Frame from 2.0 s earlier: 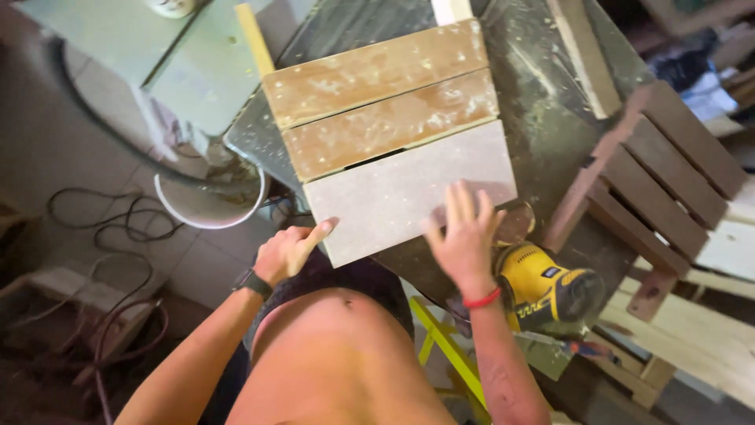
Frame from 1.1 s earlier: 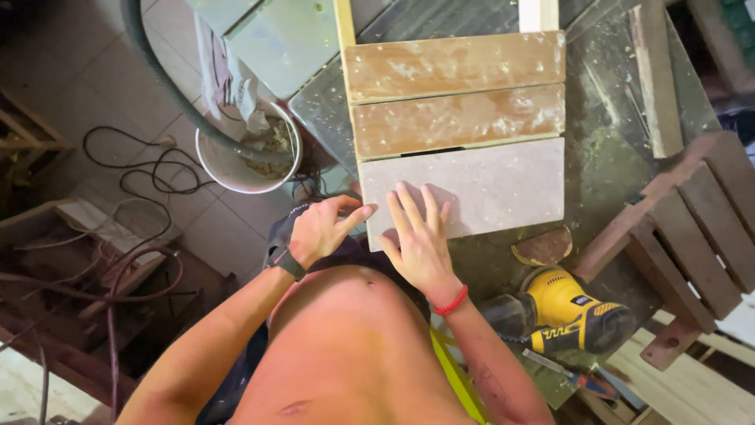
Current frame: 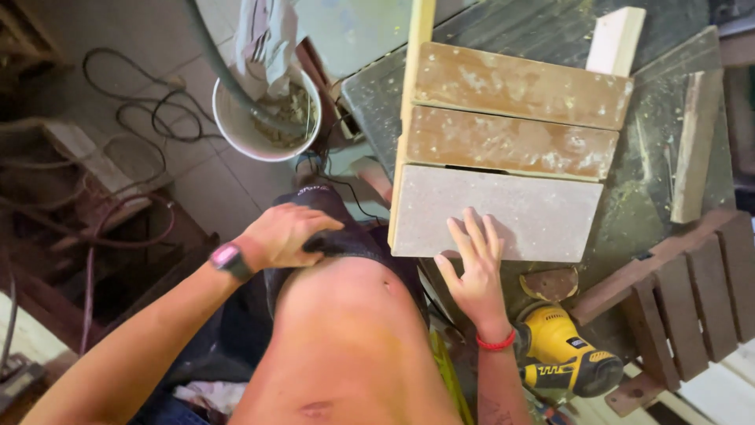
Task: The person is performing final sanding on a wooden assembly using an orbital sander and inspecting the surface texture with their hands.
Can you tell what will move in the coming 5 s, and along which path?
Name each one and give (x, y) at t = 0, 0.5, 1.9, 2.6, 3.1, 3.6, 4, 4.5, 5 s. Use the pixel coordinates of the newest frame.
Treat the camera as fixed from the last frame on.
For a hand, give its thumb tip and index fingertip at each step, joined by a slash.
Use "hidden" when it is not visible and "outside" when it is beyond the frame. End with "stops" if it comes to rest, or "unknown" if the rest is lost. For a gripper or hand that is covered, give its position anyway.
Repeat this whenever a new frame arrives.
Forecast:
yellow and black orbital sander: (564, 352) (564, 352) (564, 352) (564, 352) (564, 352) (564, 352) (562, 351) (580, 367) (475, 264)
left hand: (318, 259)/(334, 228) (306, 256)/(326, 233) (324, 254)/(340, 238) (316, 264)/(334, 235) (313, 262)/(332, 232) (316, 266)/(336, 225) (357, 234)/(366, 217) (425, 285)/(430, 297) (460, 245)/(511, 290)
right hand: (439, 258)/(449, 224) (439, 257)/(448, 224) (441, 260)/(451, 225) (422, 258)/(431, 230) (425, 248)/(426, 216) (546, 287)/(579, 280) (583, 344)/(614, 362) (576, 385)/(645, 364) (481, 310)/(498, 250)

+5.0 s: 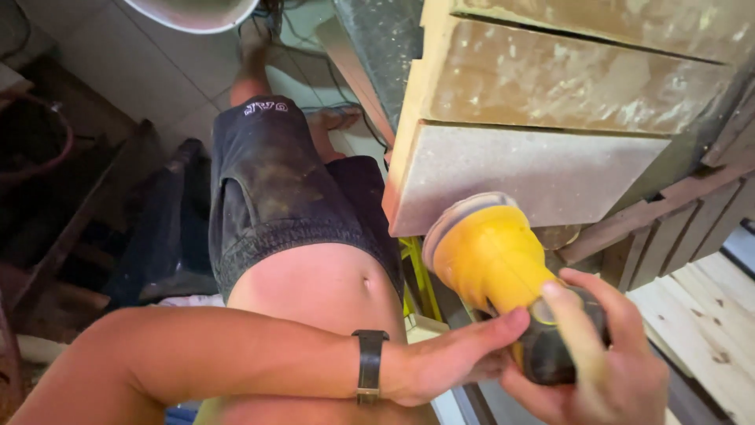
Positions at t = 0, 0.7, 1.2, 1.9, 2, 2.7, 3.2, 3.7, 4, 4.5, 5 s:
yellow and black orbital sander: (510, 283) (484, 252) (480, 249) (485, 246) (486, 245) (487, 240) (488, 233) (487, 228) (486, 226) (493, 241) (496, 260)
left hand: (516, 309)/(554, 330) (487, 278)/(539, 281) (489, 282)/(542, 283) (487, 277)/(531, 263) (490, 276)/(536, 263) (493, 275)/(533, 264) (494, 261)/(542, 253) (497, 251)/(551, 246) (494, 254)/(546, 256) (510, 269)/(547, 267) (514, 285)/(556, 302)
right hand: (512, 348)/(553, 290) (469, 314)/(484, 264) (468, 318)/(479, 256) (470, 310)/(482, 251) (472, 308)/(484, 248) (482, 305)/(489, 241) (481, 301)/(492, 236) (483, 300)/(491, 233) (481, 300)/(489, 230) (480, 316)/(501, 238) (493, 325)/(504, 265)

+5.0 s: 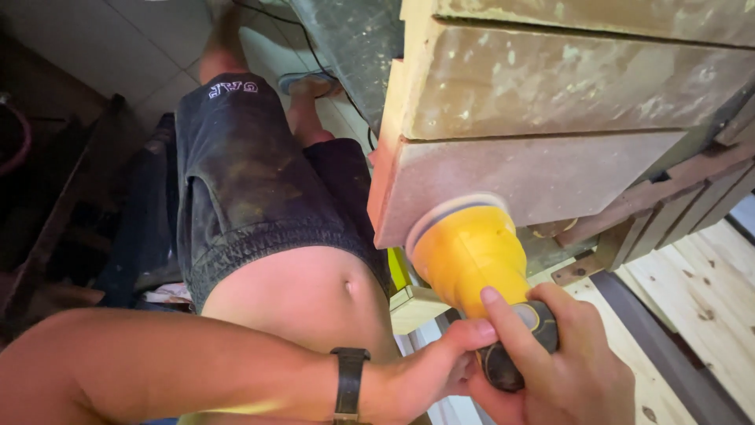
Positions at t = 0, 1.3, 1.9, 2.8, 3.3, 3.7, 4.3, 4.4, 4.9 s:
yellow and black orbital sander: (484, 279) (473, 265) (473, 255) (503, 255) (512, 242) (519, 253) (518, 250) (527, 245) (540, 241)
left hand: (499, 323)/(544, 328) (477, 316)/(518, 307) (483, 307)/(537, 320) (525, 296)/(571, 310) (535, 285)/(576, 313) (549, 287)/(586, 309) (553, 285)/(587, 310) (562, 281)/(594, 305) (575, 271)/(608, 297)
right hand: (478, 352)/(490, 297) (460, 335)/(476, 282) (470, 338)/(479, 275) (500, 336)/(523, 272) (498, 328)/(536, 258) (508, 334)/(542, 261) (506, 331)/(544, 261) (518, 330)/(556, 258) (527, 324)/(571, 249)

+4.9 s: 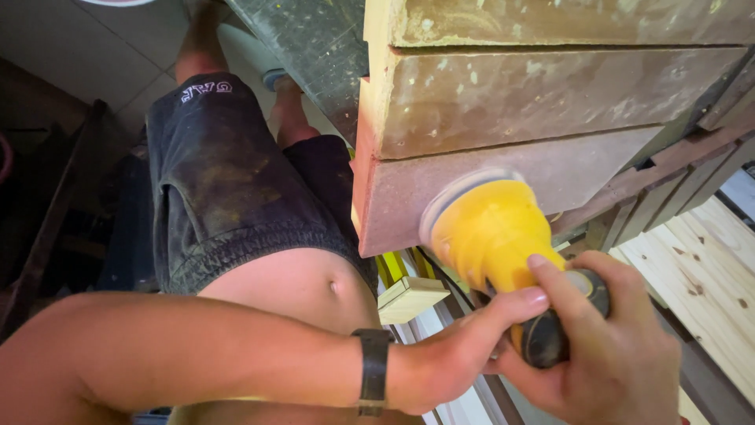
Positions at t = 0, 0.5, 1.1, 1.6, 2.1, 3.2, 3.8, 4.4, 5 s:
yellow and black orbital sander: (510, 254) (514, 247) (494, 260) (499, 251) (531, 236) (523, 241) (554, 232) (507, 268) (501, 267)
left hand: (538, 288)/(574, 306) (549, 281)/(585, 296) (532, 289)/(573, 295) (544, 291)/(581, 293) (586, 269)/(613, 275) (585, 271)/(610, 264) (612, 270)/(618, 263) (540, 306)/(568, 321) (522, 308)/(550, 321)
right hand: (501, 331)/(539, 261) (485, 331)/(548, 258) (493, 340)/(529, 266) (507, 328)/(538, 264) (535, 314)/(581, 244) (531, 317)/(576, 251) (552, 303)/(606, 248) (492, 346)/(536, 282) (485, 342)/(520, 288)

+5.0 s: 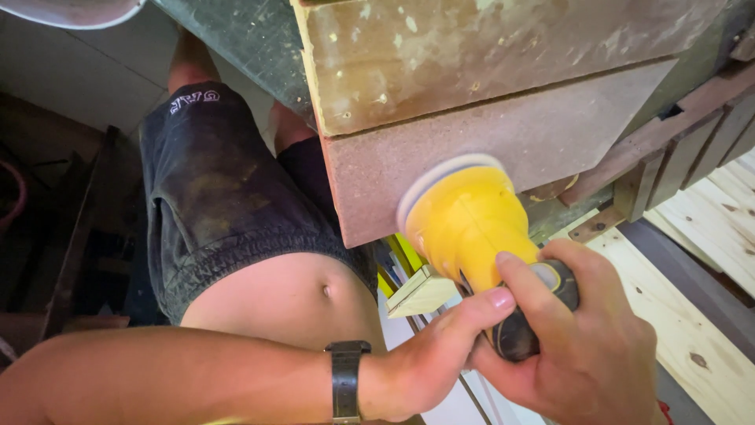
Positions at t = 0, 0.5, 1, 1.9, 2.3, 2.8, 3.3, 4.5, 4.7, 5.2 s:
yellow and black orbital sander: (484, 244) (486, 247) (486, 242) (468, 266) (453, 257) (423, 258) (430, 284) (385, 270) (383, 285) (374, 265)
left hand: (506, 287)/(545, 298) (509, 285)/(552, 294) (512, 286)/(549, 294) (489, 313)/(521, 320) (470, 311)/(504, 315) (426, 321)/(478, 312) (434, 329)/(483, 325) (372, 345)/(444, 325) (369, 350)/(442, 331) (372, 341)/(435, 324)
right hand: (477, 327)/(505, 265) (482, 325)/(509, 264) (480, 324)/(513, 264) (461, 341)/(489, 289) (454, 341)/(474, 284) (427, 347)/(432, 293) (429, 361)/(435, 307) (395, 361)/(388, 310) (387, 379)/(379, 317) (371, 354)/(378, 311)

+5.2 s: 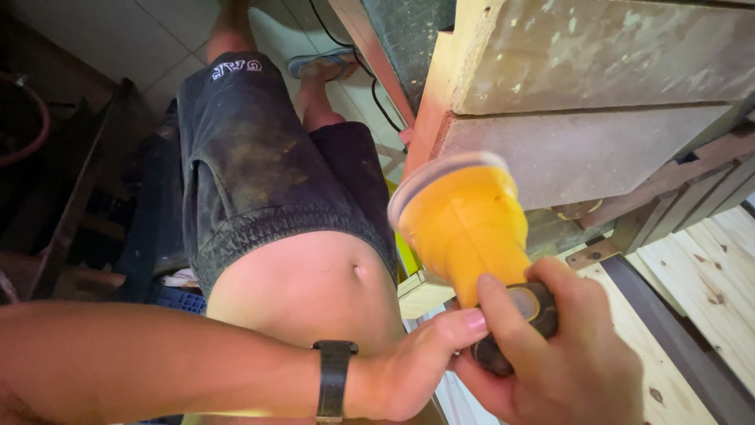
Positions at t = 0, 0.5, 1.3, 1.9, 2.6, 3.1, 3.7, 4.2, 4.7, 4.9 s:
yellow and black orbital sander: (474, 246) (508, 274) (554, 316) (562, 277) (564, 277) (559, 276) (564, 281) stops
folded half-round brown sandpaper: (576, 209) (576, 209) (576, 209) (576, 209) (576, 209) (576, 209) (576, 209) (600, 197) (600, 183) hidden
left hand: (486, 311)/(530, 307) (546, 330)/(529, 359) (504, 301)/(508, 273) (499, 261)/(568, 220) (566, 219)/(648, 192) (597, 195)/(681, 174) (541, 282)/(579, 262) (524, 281)/(534, 268) (514, 227)/(558, 165) (500, 219)/(545, 154)
right hand: (459, 329)/(485, 286) (499, 348)/(541, 300) (563, 352)/(618, 359) (581, 302)/(628, 302) (586, 301)/(638, 309) (579, 302)/(633, 306) (599, 276)/(634, 274) (566, 194)/(595, 199) (507, 220)/(586, 187) (608, 199)/(689, 187)

